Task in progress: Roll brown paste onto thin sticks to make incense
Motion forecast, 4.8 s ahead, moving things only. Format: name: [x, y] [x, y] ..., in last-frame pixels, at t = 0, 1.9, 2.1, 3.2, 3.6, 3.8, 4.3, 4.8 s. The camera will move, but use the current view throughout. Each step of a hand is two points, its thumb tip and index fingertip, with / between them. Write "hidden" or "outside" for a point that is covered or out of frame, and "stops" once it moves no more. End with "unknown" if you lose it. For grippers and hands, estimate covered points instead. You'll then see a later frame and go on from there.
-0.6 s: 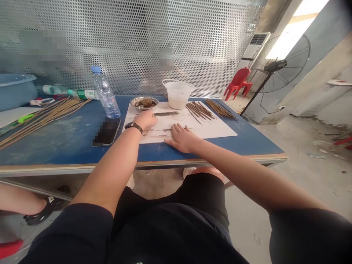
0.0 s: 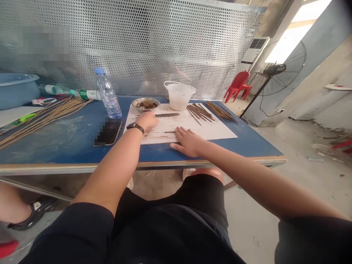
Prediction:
thin stick coated in brown paste: [178, 132] [178, 131] [176, 127] [179, 129] [180, 131] [178, 128] [180, 133] [168, 130]
right hand: [169, 145]/[174, 131] [164, 139]/[170, 128] [163, 130]/[169, 122] [168, 132]/[173, 123] [170, 138]/[176, 128] [168, 129]/[173, 122] [190, 138]/[189, 130] [188, 130]/[186, 131]

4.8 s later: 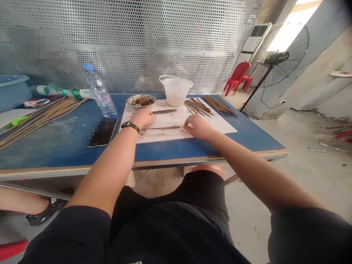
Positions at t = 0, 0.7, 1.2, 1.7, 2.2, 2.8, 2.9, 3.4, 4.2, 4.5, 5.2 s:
thin stick coated in brown paste: [165, 128] [150, 130] [151, 127] [155, 134] [154, 127] [156, 125] [157, 124] [155, 131] [158, 133] [159, 125] [160, 130]
right hand: [185, 126]/[184, 127] [176, 109]/[180, 117] [175, 112]/[179, 117] stops

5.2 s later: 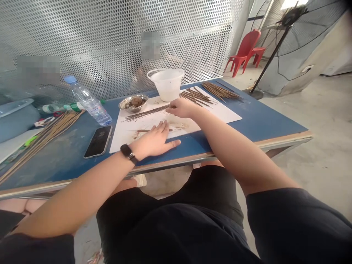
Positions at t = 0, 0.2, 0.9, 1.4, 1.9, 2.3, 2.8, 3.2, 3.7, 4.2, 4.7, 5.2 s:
thin stick coated in brown paste: [153, 131] [156, 126] [156, 128] [155, 126] [158, 123] [157, 124] [158, 123] [157, 130] [160, 124] [160, 126] [159, 131] [162, 123]
left hand: [180, 141]/[169, 123] [182, 127]/[172, 115] [185, 130]/[175, 116] [128, 99]/[133, 109] [142, 117]/[135, 125] [140, 120]/[129, 124] [142, 121]/[132, 123] [141, 121]/[130, 123] [141, 121]/[133, 124] [140, 121]/[134, 124] [142, 121]/[138, 125] [142, 122]/[138, 125]
right hand: [167, 110]/[172, 114] [168, 109]/[173, 113] [168, 110]/[173, 115] [177, 130]/[182, 124] [160, 116]/[161, 114] [139, 137]/[148, 122] [139, 130]/[151, 118] [139, 146]/[150, 129] [146, 129]/[155, 118] [144, 136]/[157, 122] [143, 150]/[158, 131] [147, 129]/[159, 117]

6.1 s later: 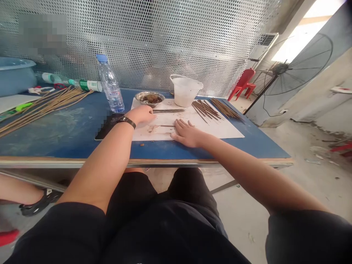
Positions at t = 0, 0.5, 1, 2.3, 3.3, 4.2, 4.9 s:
thin stick coated in brown paste: [175, 126] [176, 125] [179, 131] [179, 124] [182, 129] [184, 129] [186, 124]
right hand: [169, 135]/[174, 123] [171, 129]/[175, 119] [180, 147]/[181, 130] [173, 126]/[178, 118] [185, 135]/[185, 126] [189, 139]/[191, 128] [204, 122]/[202, 121]

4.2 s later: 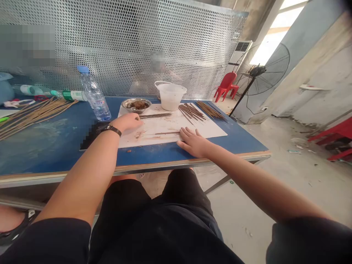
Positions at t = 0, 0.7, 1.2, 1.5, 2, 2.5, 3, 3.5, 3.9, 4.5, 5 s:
thin stick coated in brown paste: [172, 133] [174, 128] [167, 128] [159, 130] [159, 134] [158, 128] [158, 132] [159, 134] [161, 129] [163, 134] [163, 131]
right hand: [176, 142]/[179, 131] [190, 124]/[189, 123] [187, 125]/[184, 127] [176, 126]/[172, 123] [147, 147]/[158, 133] [151, 131]/[158, 122] [154, 137]/[161, 127] [159, 146]/[164, 132] [158, 131]/[165, 123] [166, 147]/[172, 133] [168, 137]/[174, 126]

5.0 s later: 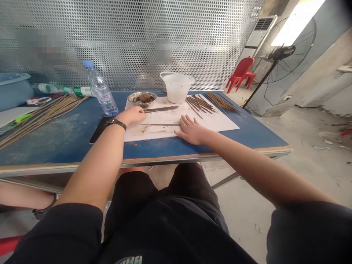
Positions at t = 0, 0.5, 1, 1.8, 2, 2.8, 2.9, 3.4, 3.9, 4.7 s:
thin stick coated in brown paste: [168, 125] [169, 124] [171, 128] [172, 126] [174, 130] [177, 122] [176, 122] [167, 123] stops
left hand: [149, 118]/[143, 118] [148, 117]/[143, 117] [147, 117]/[142, 117] [148, 118]/[143, 117] [147, 118]/[143, 118] [153, 124]/[152, 123] [154, 124]/[151, 123] [144, 118]/[140, 118] [147, 115]/[144, 116] [148, 118]/[144, 118]
right hand: [173, 131]/[180, 120] [168, 127]/[175, 118] [177, 142]/[180, 126] [181, 136]/[184, 123] [183, 144]/[186, 129] [207, 105]/[207, 116] [206, 107]/[207, 116] [195, 113]/[195, 118] [155, 127]/[164, 116] [162, 124]/[169, 116]

